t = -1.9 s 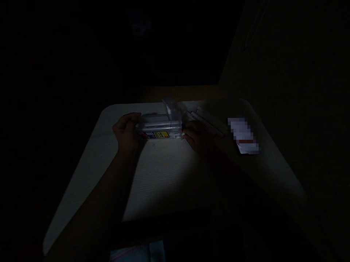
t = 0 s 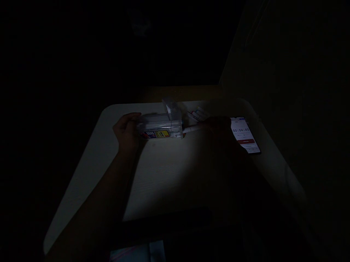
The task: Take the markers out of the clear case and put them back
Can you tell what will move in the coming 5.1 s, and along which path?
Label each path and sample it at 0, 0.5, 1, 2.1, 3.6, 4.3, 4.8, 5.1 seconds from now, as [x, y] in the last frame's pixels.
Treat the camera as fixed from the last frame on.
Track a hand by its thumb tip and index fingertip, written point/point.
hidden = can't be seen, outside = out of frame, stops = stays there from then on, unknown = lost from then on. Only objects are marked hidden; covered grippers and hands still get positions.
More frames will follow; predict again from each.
white marker: hidden hidden hidden hidden [179, 132] [181, 132] [194, 125] [201, 121]
right hand: [203, 130]/[198, 124] [204, 125]/[192, 115] [202, 129]/[198, 123] [194, 131]/[185, 120] [190, 133]/[185, 128] [190, 135]/[184, 128] unknown

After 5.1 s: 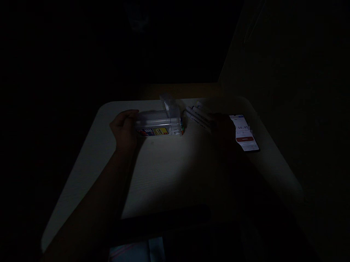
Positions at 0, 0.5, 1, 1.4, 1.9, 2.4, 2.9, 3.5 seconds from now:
right hand: [212, 121]/[208, 114] [204, 125]/[203, 114] [201, 124]/[200, 113] [187, 132]/[176, 125] [186, 130]/[185, 127] [192, 131]/[183, 126] [192, 132]/[181, 125] [187, 132]/[178, 127]

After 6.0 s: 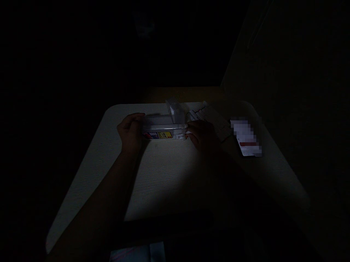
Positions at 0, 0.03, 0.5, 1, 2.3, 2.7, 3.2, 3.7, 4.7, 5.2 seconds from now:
white marker: [174, 132] [174, 132] [177, 132] [181, 132] [202, 124] [199, 129] hidden hidden hidden hidden
right hand: [188, 134]/[186, 131] [189, 133]/[187, 132] [191, 134]/[187, 131] [194, 134]/[188, 130] [211, 126]/[209, 119] [206, 127]/[205, 122] [194, 139]/[194, 124] [194, 132]/[187, 121] [189, 136]/[181, 132] [188, 137]/[183, 130]

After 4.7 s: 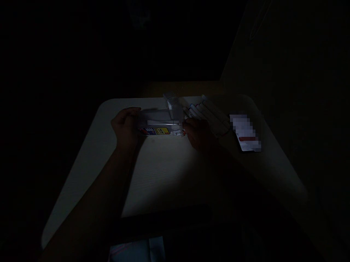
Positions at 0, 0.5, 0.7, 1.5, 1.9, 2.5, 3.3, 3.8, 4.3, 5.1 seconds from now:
white marker: [170, 127] [172, 129] [177, 129] [186, 124] [213, 109] [212, 111] hidden hidden hidden hidden
right hand: [186, 131]/[178, 127] [185, 131]/[180, 125] [193, 133]/[185, 124] [201, 127]/[191, 119] [226, 115]/[221, 110] [221, 118]/[220, 116] [208, 122]/[210, 113] [192, 131]/[195, 118] [189, 130]/[179, 123] [189, 129]/[185, 128]

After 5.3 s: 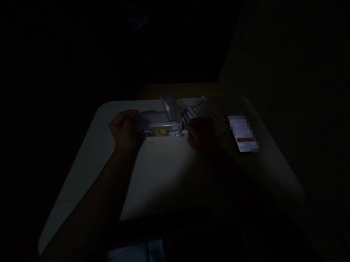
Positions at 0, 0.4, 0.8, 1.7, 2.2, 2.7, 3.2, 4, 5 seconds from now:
white marker: [174, 131] [173, 132] [184, 128] [194, 122] [208, 112] [206, 114] hidden hidden hidden
white marker: hidden hidden hidden hidden hidden hidden [168, 130] [191, 128] [202, 134]
right hand: [189, 132]/[184, 129] [185, 133]/[182, 129] [198, 127]/[194, 124] [206, 123]/[200, 117] [221, 117]/[218, 113] [212, 118]/[211, 112] [184, 133]/[177, 131] [202, 122]/[197, 117] [191, 128]/[185, 125]

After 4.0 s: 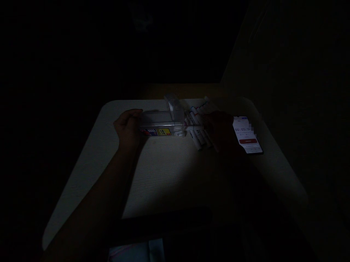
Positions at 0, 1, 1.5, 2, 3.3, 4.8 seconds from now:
white marker: [194, 128] [205, 135] [210, 138] stops
white marker: hidden [180, 128] [213, 113] hidden hidden hidden
white marker: hidden hidden hidden [171, 128] [197, 122] [214, 117]
right hand: [205, 122]/[201, 117] [195, 128]/[189, 125] [222, 117]/[218, 114] [191, 128]/[184, 124] [210, 123]/[206, 116] [224, 117]/[219, 113]

